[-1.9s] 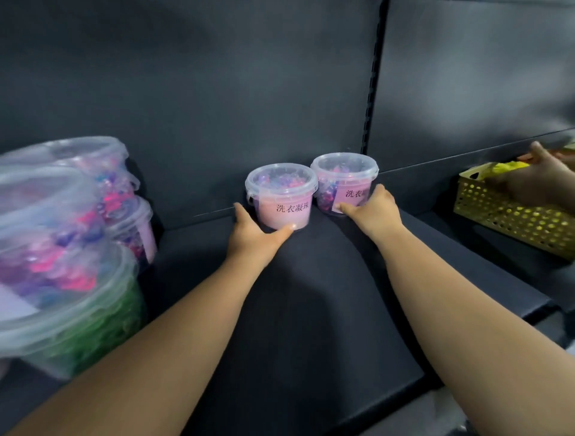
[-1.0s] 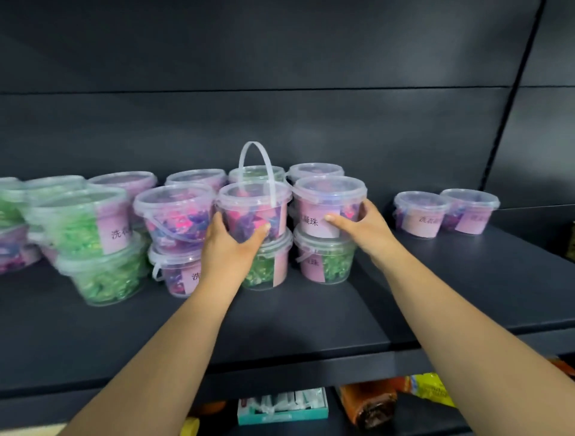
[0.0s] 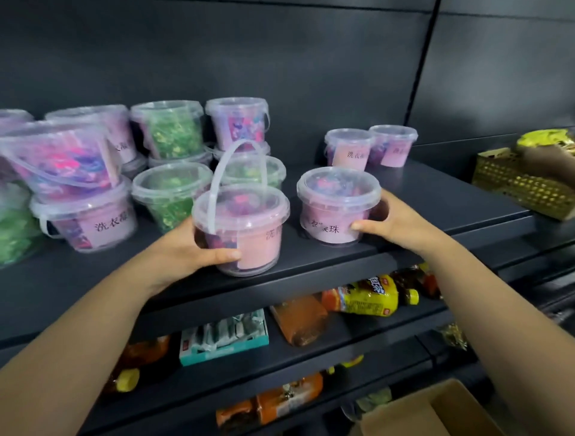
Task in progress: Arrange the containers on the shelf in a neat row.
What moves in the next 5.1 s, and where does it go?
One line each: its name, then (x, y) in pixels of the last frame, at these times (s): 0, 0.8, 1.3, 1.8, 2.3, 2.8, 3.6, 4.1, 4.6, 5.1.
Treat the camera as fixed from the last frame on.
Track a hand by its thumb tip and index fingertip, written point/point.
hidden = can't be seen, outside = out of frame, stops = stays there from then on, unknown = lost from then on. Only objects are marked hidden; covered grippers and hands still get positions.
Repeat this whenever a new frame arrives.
clear tub of pink and purple laundry pods: (242, 227) (241, 229) (264, 232) (291, 220) (362, 101) (353, 113) (341, 119) (355, 109) stops
clear tub of pink and purple laundry pods: (338, 204) (347, 203) (350, 203) (371, 203) (458, 113) (405, 99) (396, 109) (401, 104) (394, 108) (394, 108)
clear tub of green laundry pods: (172, 193) (172, 193) (172, 193) (172, 193) (172, 193) hidden hidden hidden (187, 197) (175, 213)
clear tub of green laundry pods: (251, 172) (251, 172) (251, 172) (251, 172) (251, 172) (251, 172) (251, 172) (251, 172) (251, 172) (255, 189)
left hand: (247, 267)/(239, 206) (198, 192)/(202, 186) (277, 221)/(243, 187) (315, 223)/(261, 172) (395, 87)/(350, 84) (381, 103)/(343, 94) (358, 130)/(333, 118) (355, 109)/(324, 94) (220, 164)/(193, 163) (190, 208)/(163, 204)
right hand: (343, 230)/(349, 185) (344, 215)/(348, 184) (348, 214)/(370, 168) (380, 202)/(384, 177) (481, 100)/(464, 97) (420, 89)/(415, 83) (414, 101)/(401, 97) (424, 94)/(427, 87) (278, 156)/(275, 138) (257, 195)/(240, 165)

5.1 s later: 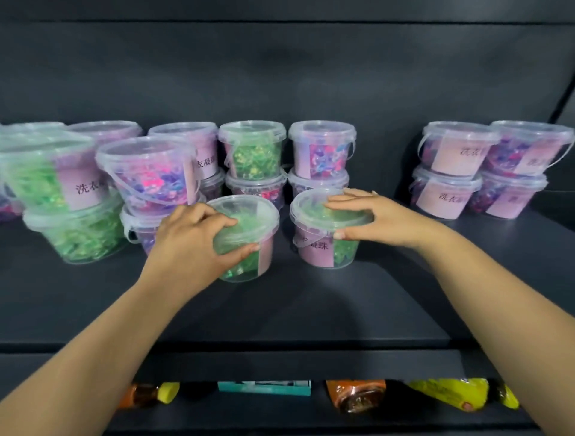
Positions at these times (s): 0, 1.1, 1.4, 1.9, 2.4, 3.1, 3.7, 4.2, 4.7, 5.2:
clear tub of pink and purple laundry pods: (149, 173) (151, 173) (150, 170) (218, 186) (217, 180) (226, 182) (308, 151) (467, 234) (461, 221) (460, 219)
clear tub of pink and purple laundry pods: (322, 148) (320, 149) (325, 144) (330, 173) (322, 178) (329, 177) (425, 158) outside (563, 218) (568, 216)
left hand: (255, 244)/(230, 230) (173, 184)/(88, 150) (171, 183)/(115, 161) (230, 204)/(207, 179) (251, 190)/(158, 127) (241, 183)/(197, 150) (329, 165)/(282, 121) (506, 249)/(449, 200) (497, 239)/(442, 195) (498, 239)/(438, 192)
right hand: (328, 237)/(316, 199) (304, 138)/(352, 118) (318, 125)/(353, 118) (327, 188)/(357, 137) (297, 183)/(371, 137) (305, 178)/(360, 147) (430, 161)/(444, 129) outside outside/(552, 208) outside

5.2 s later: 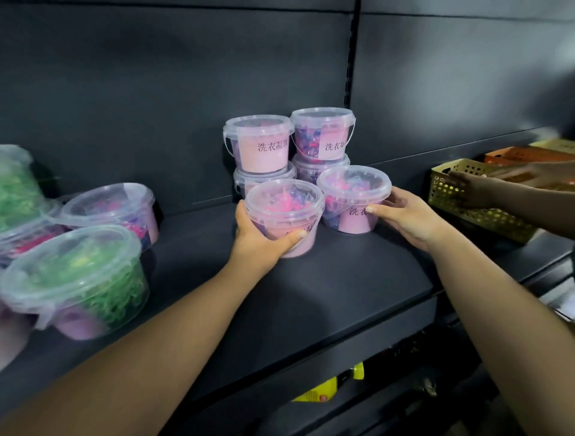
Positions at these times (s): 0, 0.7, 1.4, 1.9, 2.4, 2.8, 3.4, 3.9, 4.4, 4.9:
clear tub of pink and purple laundry pods: outside outside outside outside outside outside outside (14, 223) outside outside
clear tub of pink and purple laundry pods: (112, 212) (112, 212) (112, 212) (112, 212) (112, 212) (111, 211) (108, 209) (179, 226) (170, 262) (138, 302)
left hand: (303, 234)/(250, 195) (301, 239)/(244, 201) outside unknown
right hand: (367, 211)/(361, 189) (356, 220)/(364, 205) outside outside unknown

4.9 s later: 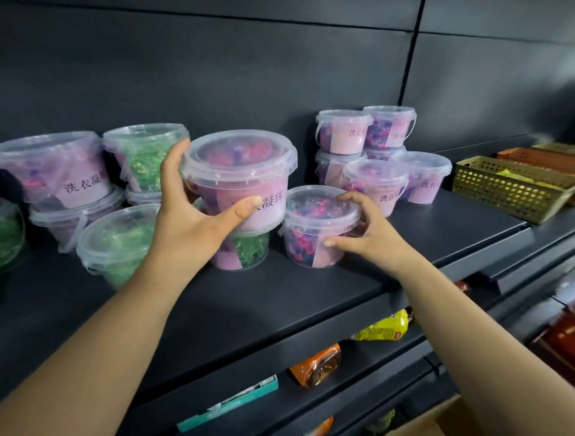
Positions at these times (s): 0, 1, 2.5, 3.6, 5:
clear tub of pink and purple laundry pods: (241, 182) (397, 139) (381, 147) (386, 147) (386, 147)
clear tub of pink and purple laundry pods: (319, 226) (434, 129) (431, 140) stops
left hand: (264, 201)/(193, 131) (415, 147)/(357, 115) (408, 182)/(342, 136) (359, 159)/(359, 152) outside
right hand: (319, 248)/(332, 202) (439, 138)/(443, 112) (419, 153)/(441, 133) (417, 151)/(423, 140) outside/(30, 115)

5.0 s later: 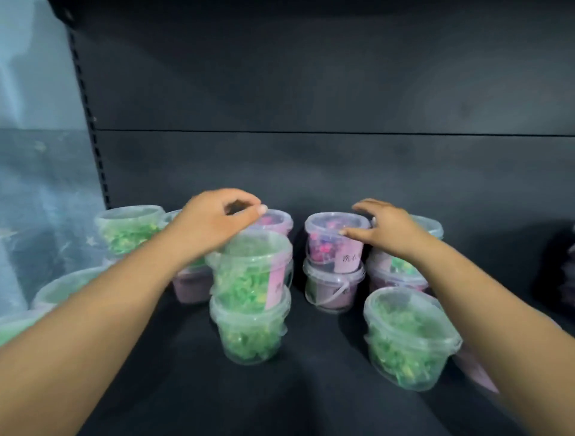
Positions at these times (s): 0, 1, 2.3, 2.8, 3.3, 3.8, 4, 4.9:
clear tub of pink and purple laundry pods: (336, 241) (344, 198) outside outside outside outside outside outside
clear tub of pink and purple laundry pods: (270, 223) (258, 178) (308, 433) (301, 432) outside outside outside outside
left hand: (271, 209)/(266, 210) (278, 170)/(272, 172) (325, 430)/(292, 319) outside/(264, 350) outside/(312, 367) outside outside outside
right hand: (336, 231)/(346, 206) (335, 183)/(355, 162) (496, 388)/(514, 381) outside/(518, 375) outside/(551, 396) outside outside outside

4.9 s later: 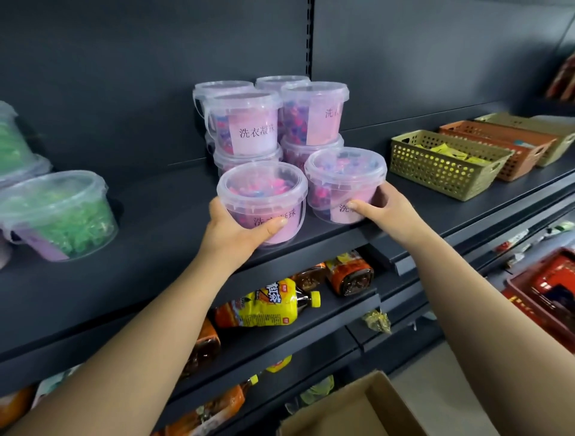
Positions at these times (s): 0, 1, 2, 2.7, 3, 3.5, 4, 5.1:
clear tub of pink and purple laundry pods: (345, 184) (244, 208) hidden hidden hidden hidden hidden hidden
clear tub of pink and purple laundry pods: (263, 201) (191, 220) hidden hidden hidden hidden hidden hidden
clear tub of pink and purple laundry pods: (3, 182) (3, 182) (10, 197) (13, 230) outside outside outside outside
clear tub of green laundry pods: (58, 216) (83, 210) (166, 174) (166, 174) (166, 174) (166, 174) (166, 174) hidden
left hand: (281, 217)/(231, 189) outside outside outside outside outside outside unknown
right hand: (344, 200)/(353, 174) outside outside/(14, 121) outside/(23, 129) outside/(20, 195) outside outside unknown

